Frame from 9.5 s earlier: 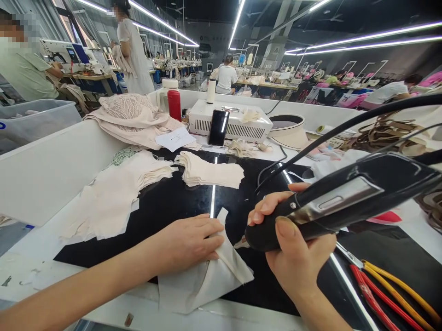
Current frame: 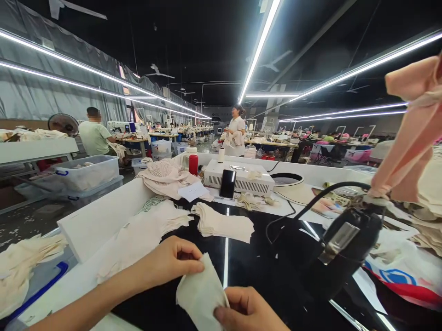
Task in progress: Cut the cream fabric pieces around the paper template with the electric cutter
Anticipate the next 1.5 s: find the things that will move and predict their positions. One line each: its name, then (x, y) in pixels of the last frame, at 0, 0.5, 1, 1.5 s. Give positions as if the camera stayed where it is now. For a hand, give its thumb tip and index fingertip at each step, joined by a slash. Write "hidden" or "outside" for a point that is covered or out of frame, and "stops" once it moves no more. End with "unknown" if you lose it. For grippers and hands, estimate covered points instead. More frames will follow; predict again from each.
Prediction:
cream fabric piece: (202, 296) (224, 217) (220, 222) (223, 222)
left hand: (207, 269)/(204, 271) (208, 210)/(211, 213) (201, 219)/(212, 220) (217, 225)/(219, 215)
right hand: (209, 298)/(215, 312) (236, 212)/(237, 212) (233, 228)/(230, 223) (227, 235)/(223, 231)

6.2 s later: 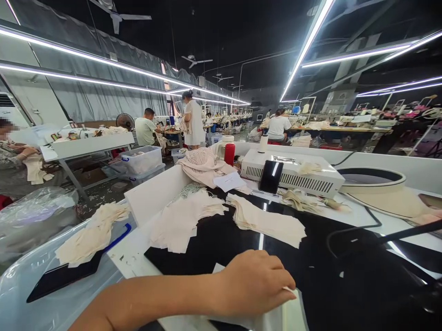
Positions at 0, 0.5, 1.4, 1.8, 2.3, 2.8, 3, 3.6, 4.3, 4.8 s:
black electric cutter: hidden outside outside (439, 260) (437, 263) outside outside (441, 264) (439, 266) (435, 265)
cream fabric piece: (276, 313) (268, 312) (265, 305) (262, 293) (266, 287) (262, 293) (261, 292) (262, 288) (258, 291) (257, 292)
left hand: (300, 301)/(288, 291) outside outside outside (305, 330)/outside outside outside outside/(309, 327) outside/(307, 329) outside/(307, 330)

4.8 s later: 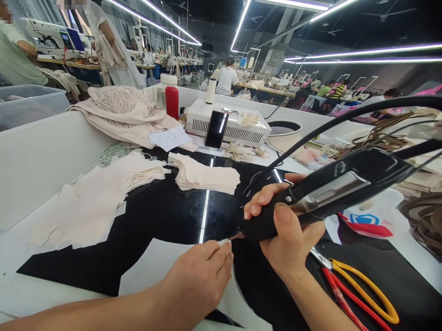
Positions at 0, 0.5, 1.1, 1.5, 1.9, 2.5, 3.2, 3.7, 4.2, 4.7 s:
black electric cutter: (326, 193) (324, 196) (367, 219) (425, 223) outside outside outside outside outside outside
cream fabric piece: (188, 270) (188, 270) (186, 263) (209, 275) (205, 270) (200, 264) (199, 264) (196, 261) (198, 261) (193, 260)
left hand: (228, 263)/(232, 255) (225, 262)/(231, 254) (215, 248)/(227, 242) outside (243, 314)/(251, 304) (237, 293)/(239, 276) (237, 286)/(240, 282) (226, 274)/(237, 279) (230, 279)/(237, 274) (230, 306)/(242, 282)
right hand: (274, 201)/(289, 181) (272, 203)/(286, 183) (325, 219)/(337, 192) (337, 233)/(344, 200) (371, 275)/(356, 219) (377, 292)/(358, 243) (361, 278)/(352, 231) (367, 290)/(353, 230) (365, 290)/(349, 231) (359, 291)/(347, 230)

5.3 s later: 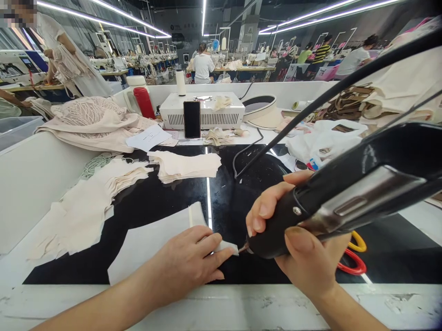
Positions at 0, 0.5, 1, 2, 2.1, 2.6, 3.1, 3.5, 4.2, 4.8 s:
black electric cutter: (349, 193) (344, 195) (319, 207) (283, 189) (286, 190) (290, 201) (282, 200) (296, 210) (318, 175) (309, 171)
cream fabric piece: (169, 239) (169, 238) (166, 234) (159, 236) (158, 236) (158, 236) (158, 237) (161, 236) (184, 243) (201, 255)
left hand: (227, 273)/(230, 248) (222, 266)/(226, 250) (212, 248)/(219, 251) (213, 248)/(221, 252) (212, 248)/(221, 252) (213, 247)/(223, 251) (212, 247)/(223, 251) (211, 247)/(222, 251) (192, 232)/(199, 232) (199, 242)/(204, 249)
right hand: (285, 226)/(291, 182) (274, 222)/(284, 185) (280, 229)/(287, 186) (254, 200)/(269, 169) (258, 201)/(273, 170) (263, 212)/(277, 177) (251, 216)/(266, 183) (271, 221)/(284, 184) (267, 191)/(282, 166) (264, 184)/(276, 161)

